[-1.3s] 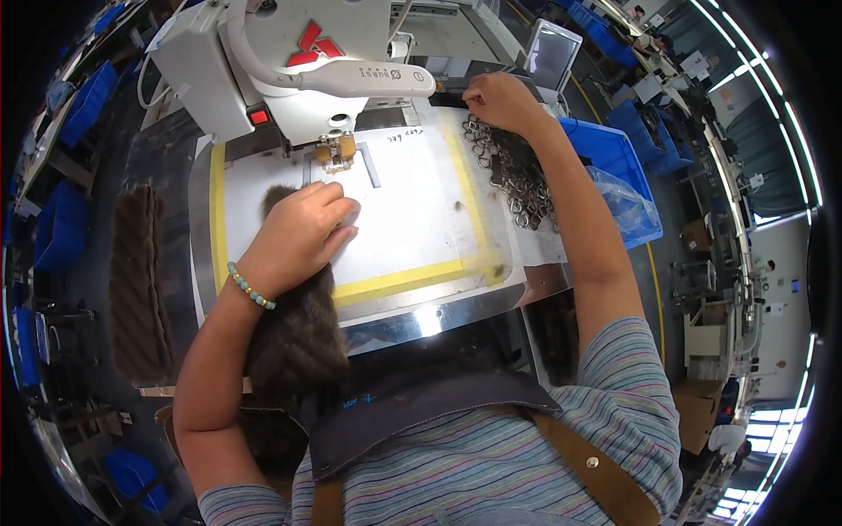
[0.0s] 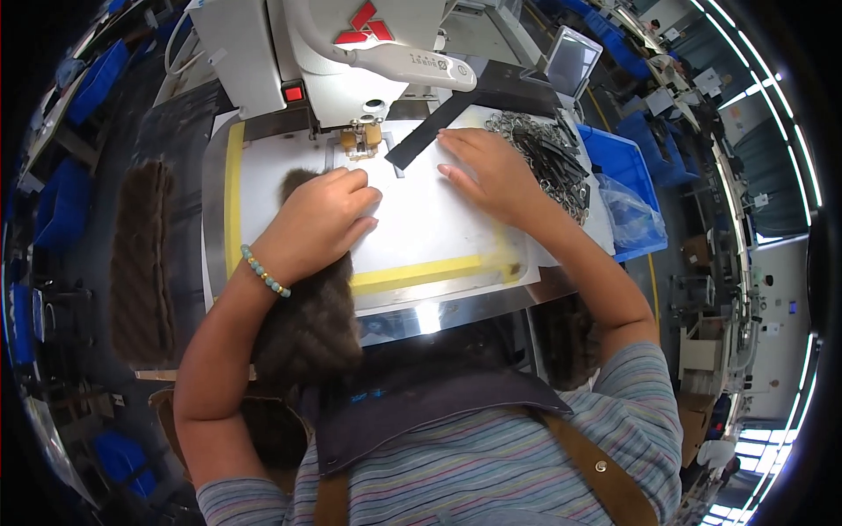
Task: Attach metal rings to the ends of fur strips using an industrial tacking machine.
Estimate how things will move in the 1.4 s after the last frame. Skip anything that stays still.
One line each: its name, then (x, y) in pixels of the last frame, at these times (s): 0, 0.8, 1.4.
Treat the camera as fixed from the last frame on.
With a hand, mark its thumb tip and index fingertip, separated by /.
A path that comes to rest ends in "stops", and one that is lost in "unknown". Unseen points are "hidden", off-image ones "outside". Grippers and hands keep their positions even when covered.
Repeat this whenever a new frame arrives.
black fabric strip: (429, 129) (391, 134) (370, 134)
left hand: (370, 223)/(374, 203) (369, 217)/(377, 194) (363, 207)/(365, 172)
right hand: (446, 172)/(440, 144) (401, 166)/(413, 118) (395, 141)/(381, 113)

